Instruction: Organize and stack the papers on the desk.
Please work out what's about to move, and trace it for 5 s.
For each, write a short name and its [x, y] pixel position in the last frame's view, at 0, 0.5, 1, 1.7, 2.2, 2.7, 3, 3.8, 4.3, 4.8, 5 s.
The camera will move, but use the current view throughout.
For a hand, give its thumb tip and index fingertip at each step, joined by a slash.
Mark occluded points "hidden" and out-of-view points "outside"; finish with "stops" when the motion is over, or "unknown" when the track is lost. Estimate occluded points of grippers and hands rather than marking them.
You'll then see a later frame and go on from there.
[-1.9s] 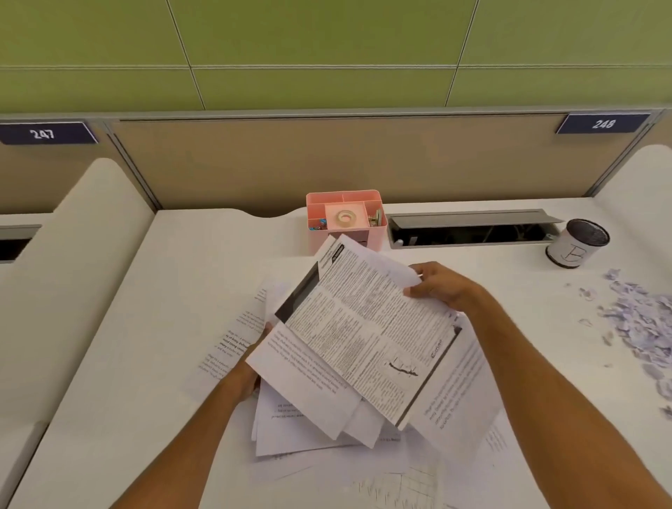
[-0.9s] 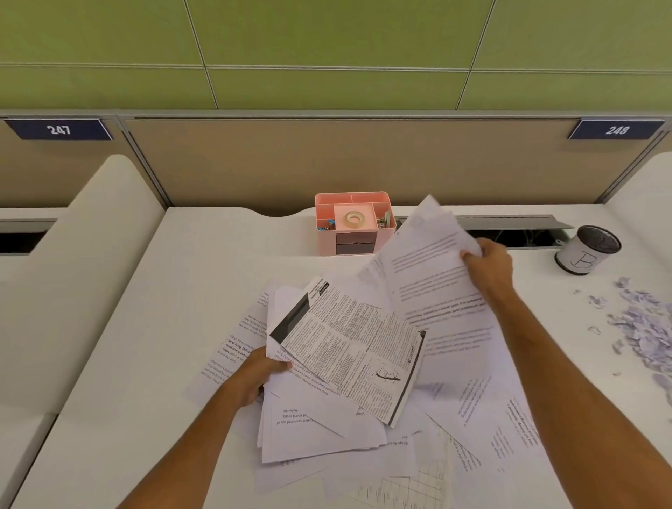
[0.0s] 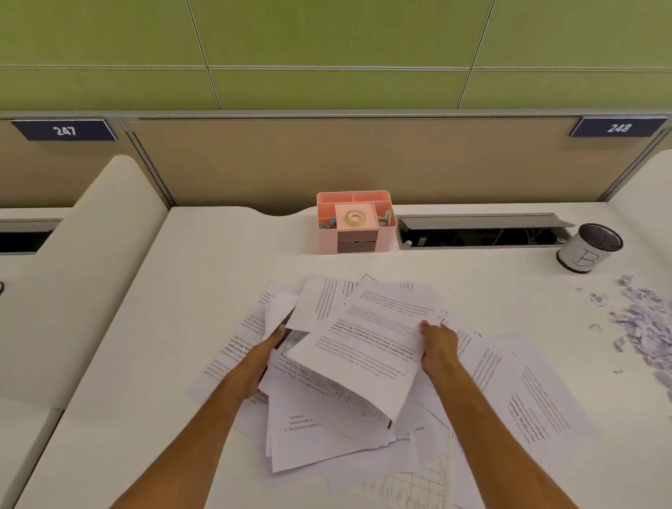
stack of printed papers: [336, 378] [341, 372] [337, 372] [337, 377] [339, 373] [340, 386] [344, 385] [335, 376] [353, 285] [335, 304] [331, 301]
few printed sheets: [365, 341] [358, 357] [402, 339] [389, 364] [372, 350] [367, 400] [366, 395] hidden hidden hidden hidden
left hand: [284, 321]/[294, 335] [290, 343]/[289, 346] [290, 348]/[290, 339] [292, 350]/[291, 339] [292, 353]/[292, 345] [283, 380]/[293, 350] [285, 383]/[296, 351] [308, 353]/[303, 335] [305, 302]/[306, 277] [305, 307]/[296, 288] [299, 304]/[293, 286]
right hand: [419, 328]/[424, 325] [416, 332]/[413, 327] [402, 276]/[397, 273] [375, 319]/[377, 298] [391, 301]/[394, 301] [361, 343]/[371, 327] [368, 342]/[377, 326] [376, 345]/[384, 333] [393, 295]/[396, 272] [370, 301]/[376, 277] [367, 295]/[371, 275]

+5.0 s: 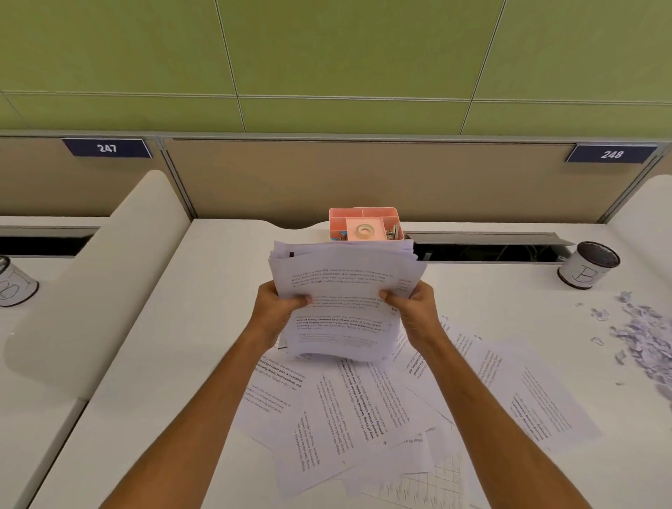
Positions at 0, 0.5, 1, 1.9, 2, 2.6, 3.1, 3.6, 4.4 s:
stack of printed papers: [343, 300] [349, 302] [363, 311] [470, 334] [482, 335] [503, 343] [505, 348] [489, 351] [458, 350]
printed text sheet: [273, 386] [273, 386] [273, 386] [288, 350] [295, 341] [344, 391] [343, 389] [330, 412] [281, 371]
printed text sheet: [346, 418] [346, 418] [346, 418] [346, 418] [346, 418] [346, 418] [353, 446] [357, 449] [291, 396]
left hand: [314, 302]/[308, 286] [315, 313]/[312, 294] [321, 321]/[317, 301] [276, 348]/[276, 330] [285, 342]/[287, 323] [328, 387]/[329, 354] [330, 388]/[324, 356] [323, 376]/[316, 356] [281, 337]/[282, 327]
right hand: [376, 296]/[380, 278] [377, 312]/[379, 294] [393, 310]/[391, 306] [497, 340]/[498, 335] [508, 342]/[509, 337] [529, 351]/[531, 345] [532, 359]/[534, 353] [517, 359]/[519, 353] [483, 354]/[486, 349]

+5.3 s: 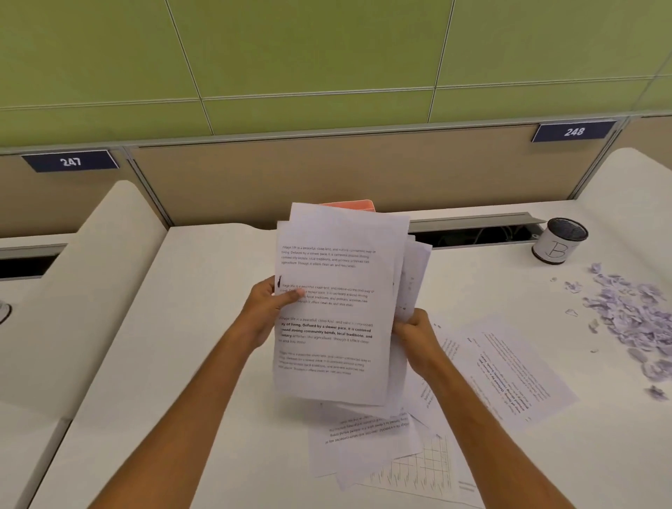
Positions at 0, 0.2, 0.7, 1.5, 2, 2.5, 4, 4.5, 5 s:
stack of printed papers: [344, 310] [334, 311] [330, 310] [329, 320] [310, 357] [265, 377] stops
printed sheets with bold paragraph: [441, 362] [441, 362] [441, 362] [441, 362] [441, 362] [441, 362] [376, 282] [388, 247] [338, 196]
printed text sheet: [508, 376] [508, 376] [508, 376] [508, 376] [508, 376] [508, 376] [500, 322] [505, 298] [465, 333]
left hand: [304, 296]/[302, 284] [300, 302]/[284, 283] [297, 309]/[281, 283] [297, 335]/[292, 314] [284, 369]/[282, 352] [239, 383]/[240, 369] [240, 375]/[237, 362] [239, 377]/[237, 364] [239, 368]/[239, 364]
right hand: [380, 326]/[370, 316] [377, 296]/[359, 305] [356, 315]/[358, 295] [358, 328]/[356, 316] [348, 345]/[348, 335] [373, 398]/[385, 386] [411, 300]/[414, 296] [423, 247]/[426, 247] [378, 208]/[378, 195]

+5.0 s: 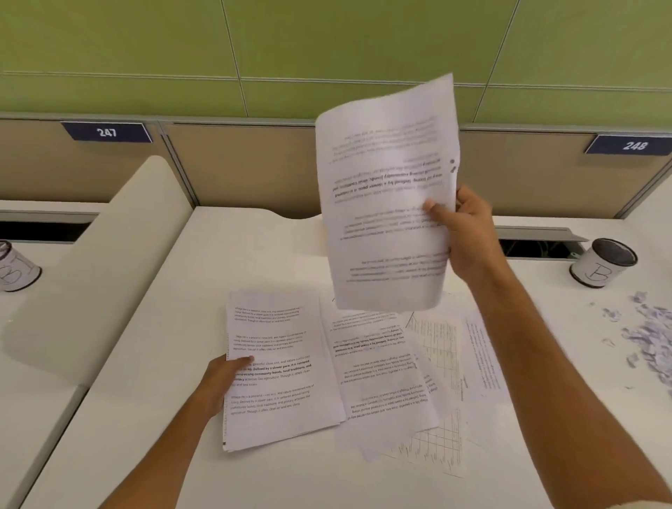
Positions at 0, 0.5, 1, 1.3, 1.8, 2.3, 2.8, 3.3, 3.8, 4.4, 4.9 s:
stack of printed papers: [279, 367] [284, 371] [280, 379] [279, 374] [283, 375] [285, 373] [285, 372] [283, 375] [286, 375] [283, 369] [262, 360]
printed sheets with bold paragraph: [388, 199] [266, 335] [234, 252] [287, 302] [260, 329] [239, 379] [233, 395] [226, 366] [227, 310] [210, 349] hidden
loose printed sheets: [380, 373] [380, 373] [380, 373] [380, 373] [380, 373] [380, 373] [380, 373] [380, 373] [380, 373] [380, 373] [359, 359]
left hand: [254, 358]/[254, 353] [236, 336]/[256, 344] [241, 349]/[253, 349] [217, 337]/[251, 344] [248, 360]/[250, 360] [250, 354]/[249, 355] [248, 354]/[248, 355] [238, 342]/[252, 350] [249, 368]/[253, 359] [251, 363]/[252, 358] [226, 363]/[228, 356]
right hand: [420, 212]/[420, 198] [329, 329]/[330, 321] [331, 276]/[327, 267] [358, 328]/[362, 321] [372, 332]/[366, 332] [369, 382]/[363, 385] [353, 369]/[368, 381] [368, 340]/[367, 322] [367, 322]/[358, 319] [342, 345]/[356, 335] [378, 359]/[408, 346]

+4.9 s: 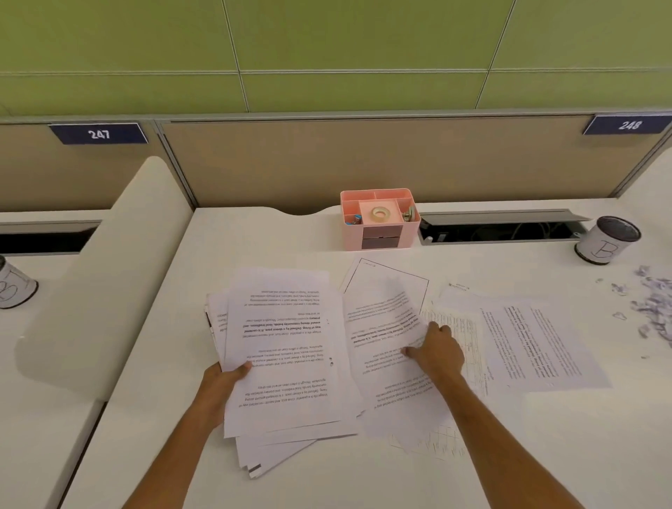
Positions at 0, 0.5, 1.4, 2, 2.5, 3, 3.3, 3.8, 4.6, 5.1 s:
stack of printed papers: [286, 359] [252, 368] [264, 372] [266, 371] [273, 364] [287, 341] [298, 296] [300, 310] [305, 322] [317, 331]
loose printed sheets: [394, 348] [400, 317] [359, 307] [344, 286] [255, 340] hidden hidden hidden hidden hidden
left hand: [251, 365]/[250, 357] [221, 371]/[224, 364] [235, 374]/[237, 366] [224, 348]/[237, 351] [206, 337]/[231, 340] [252, 348]/[250, 330] [262, 319]/[259, 295] [268, 306]/[258, 282] [279, 334]/[269, 314] [293, 348]/[286, 334]
right hand: [403, 349]/[431, 334] [418, 298]/[415, 285] [387, 322]/[402, 314] [369, 278]/[393, 234] [319, 344]/[313, 317] [314, 317]/[335, 304] [334, 294]/[333, 275] [337, 301]/[340, 274] [332, 331]/[331, 307] [342, 341]/[340, 326]

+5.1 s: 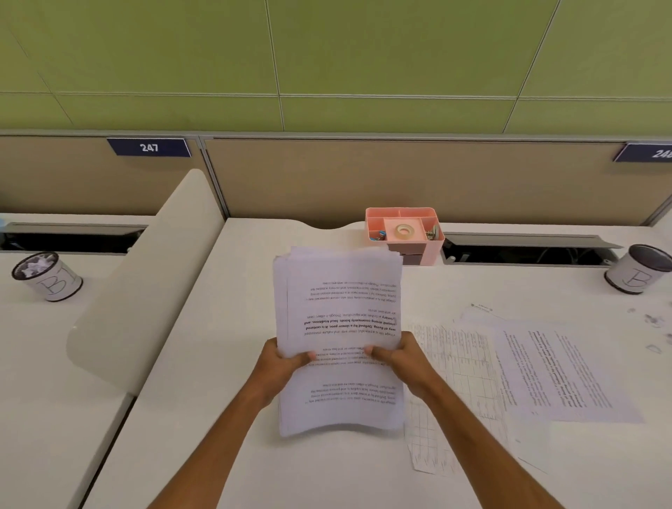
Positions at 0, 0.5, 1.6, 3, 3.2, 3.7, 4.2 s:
stack of printed papers: [340, 341] [327, 390] [325, 385] [333, 368] [332, 366] [335, 375] [335, 376]
sheet with handwritten table: [457, 394] [454, 397] [419, 386] [490, 362] [492, 363] [520, 354] [493, 387]
printed text sheet: [556, 369] [556, 369] [556, 369] [583, 395] [585, 397] [617, 376] [539, 398]
left hand: [316, 356]/[310, 342] [308, 396]/[301, 381] [305, 389]/[300, 373] [313, 378]/[308, 366] [314, 378]/[309, 366] [317, 376]/[312, 364] [319, 376]/[314, 364]
right hand: [365, 352]/[363, 338] [475, 416]/[499, 404] [446, 418]/[465, 405] [532, 363]/[534, 328] [531, 363]/[537, 322] [560, 339]/[538, 325] [484, 324]/[464, 327]

